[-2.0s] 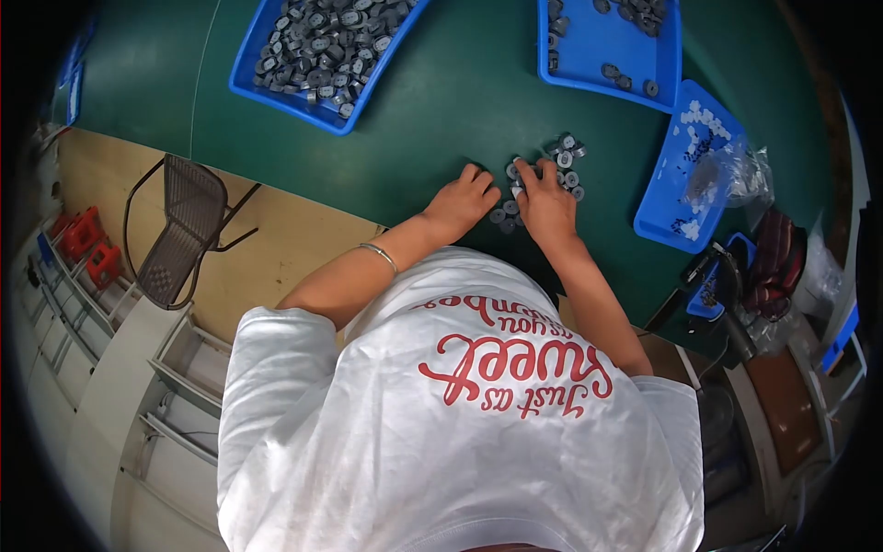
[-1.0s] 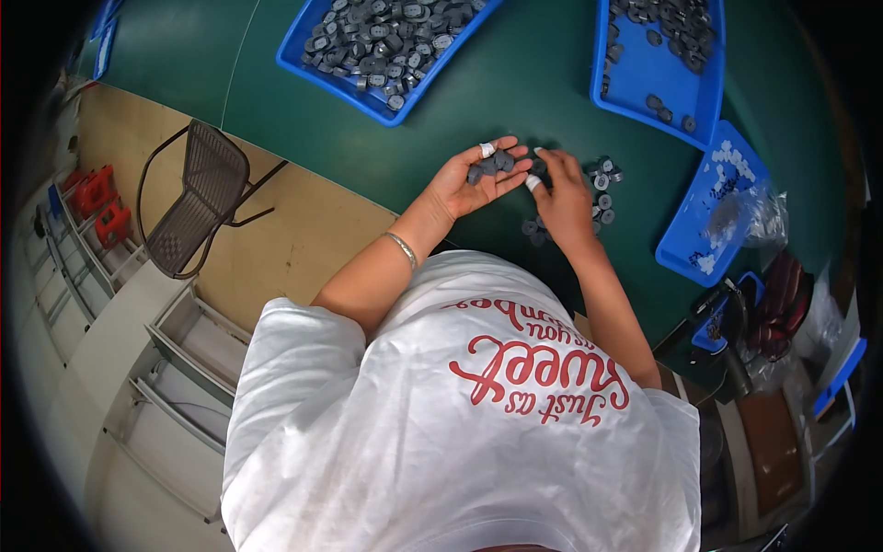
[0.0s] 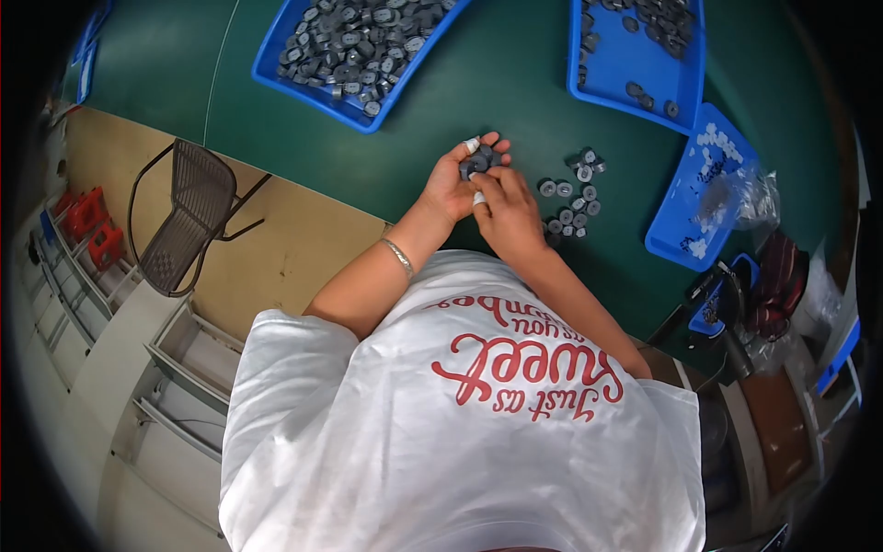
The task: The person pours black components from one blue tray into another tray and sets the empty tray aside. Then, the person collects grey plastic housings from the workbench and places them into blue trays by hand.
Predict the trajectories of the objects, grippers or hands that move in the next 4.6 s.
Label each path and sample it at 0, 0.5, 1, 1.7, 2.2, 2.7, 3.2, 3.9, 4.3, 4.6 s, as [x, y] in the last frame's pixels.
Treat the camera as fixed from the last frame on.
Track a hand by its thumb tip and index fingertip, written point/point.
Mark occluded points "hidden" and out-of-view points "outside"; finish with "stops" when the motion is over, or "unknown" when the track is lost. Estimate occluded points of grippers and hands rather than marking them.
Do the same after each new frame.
handful of grey plastic housings: [480, 161] [460, 159] [468, 170] [464, 160] [404, 89] [322, 42] hidden hidden hidden hidden
handful of grey plastic housings: [585, 164] [585, 164] [590, 165] [594, 137] [506, 58] [372, 8] hidden hidden hidden hidden
handful of grey plastic housings: hidden hidden hidden [561, 192] [561, 192] [561, 192] [561, 192] [560, 177] [545, 173] [520, 165]
left hand: [472, 141]/[492, 137] [457, 134]/[470, 137] [466, 146]/[479, 151] [461, 134]/[476, 136] [380, 59]/[411, 48] [287, 23]/[288, 11] [531, 200]/[552, 175] [544, 172]/[553, 167] [543, 151]/[559, 155] [518, 136]/[542, 148]
right hand: [484, 201]/[478, 180] [559, 204]/[566, 190] [571, 177]/[611, 149] [604, 130]/[601, 117] [545, 44]/[507, 29] outside [596, 208]/[607, 184] [583, 190]/[592, 172] [560, 189]/[563, 168] [593, 203]/[602, 180]

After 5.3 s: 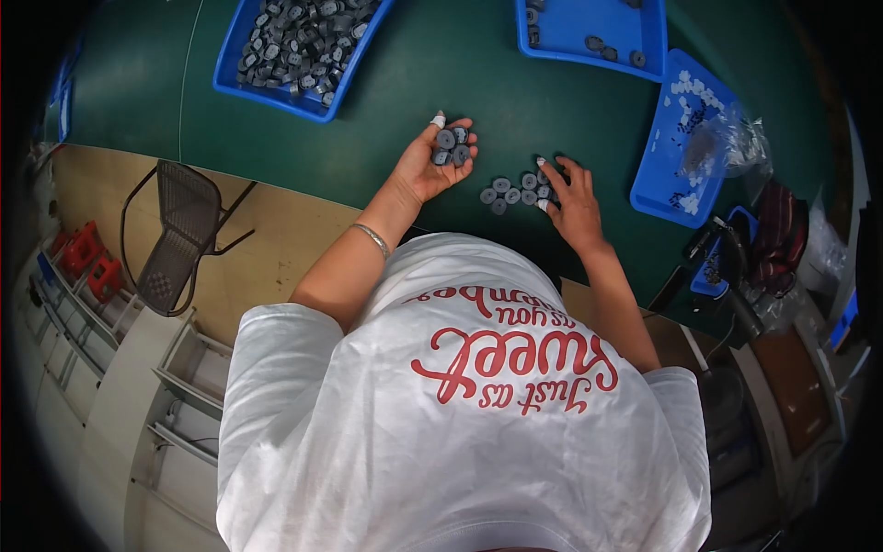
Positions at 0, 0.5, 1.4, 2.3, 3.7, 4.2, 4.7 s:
handful of grey plastic housings: [451, 146] [452, 147] [460, 149] [459, 150] [450, 144] [446, 122] [319, 43]
handful of grey plastic housings: [535, 188] [544, 181] [540, 172] [575, 90] [567, 104] [523, 101] [365, 6]
left hand: [439, 117]/[469, 123] [441, 120]/[470, 125] [449, 120]/[478, 126] [449, 117]/[477, 125] [436, 115]/[465, 120] [420, 90]/[459, 89] [271, 33]/[304, 11]
right hand: [553, 206]/[543, 164] [555, 194]/[545, 179] [545, 181]/[548, 157] [583, 95]/[594, 84] [554, 100]/[570, 86] [542, 85]/[512, 69] outside

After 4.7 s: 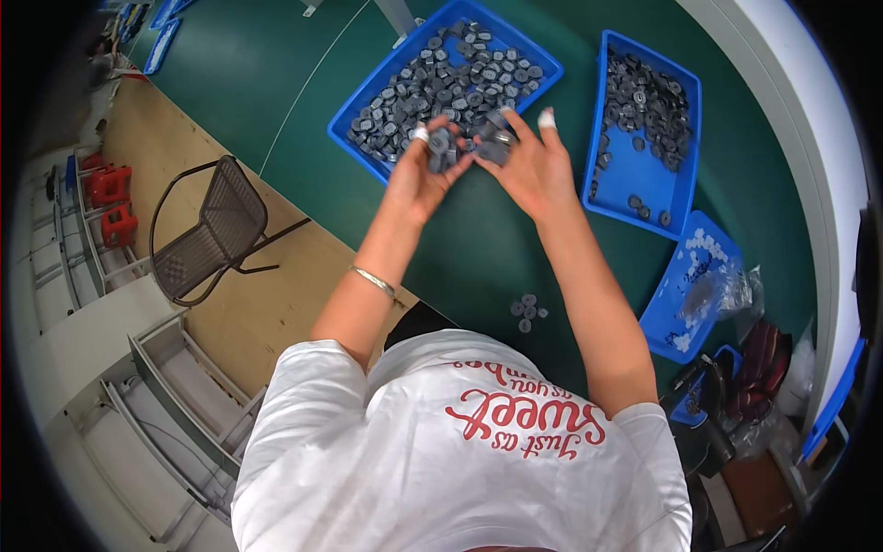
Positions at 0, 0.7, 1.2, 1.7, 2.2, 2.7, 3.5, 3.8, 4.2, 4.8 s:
small bunch of grey plastic housings: [527, 312] [528, 293] [547, 193] hidden hidden hidden hidden hidden hidden hidden
left hand: [418, 126]/[446, 120] [463, 252]/[470, 246] [423, 232]/[428, 224] [508, 226]/[518, 212] [539, 255]/[547, 234] outside/[729, 540] unknown
right hand: [548, 113]/[500, 111] [514, 310]/[516, 292] [540, 190]/[540, 186] [539, 169]/[537, 156] [644, 362]/[638, 360] [647, 407]/[635, 412] unknown

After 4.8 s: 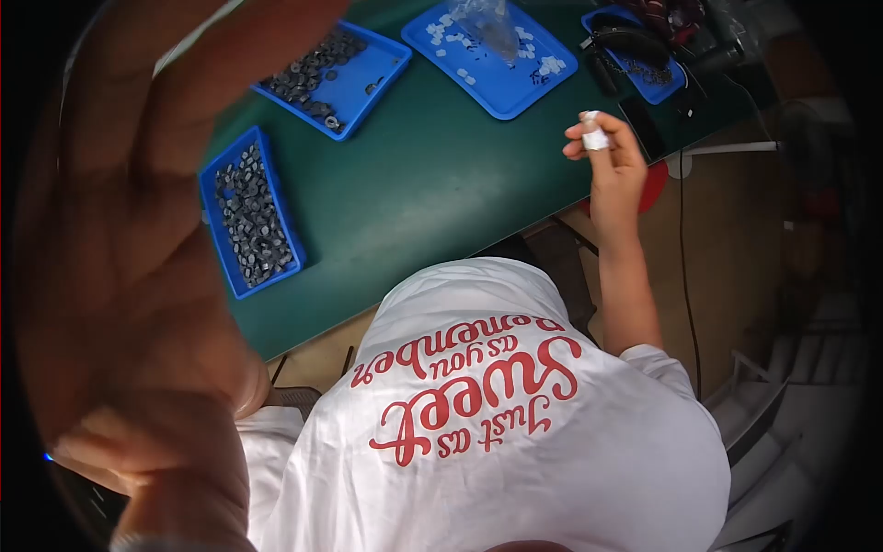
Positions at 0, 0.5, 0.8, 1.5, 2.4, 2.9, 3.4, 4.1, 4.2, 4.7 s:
right hand: [589, 127]/[584, 117] [601, 77]/[621, 68] [604, 99]/[610, 83] [601, 181]/[607, 179] unknown

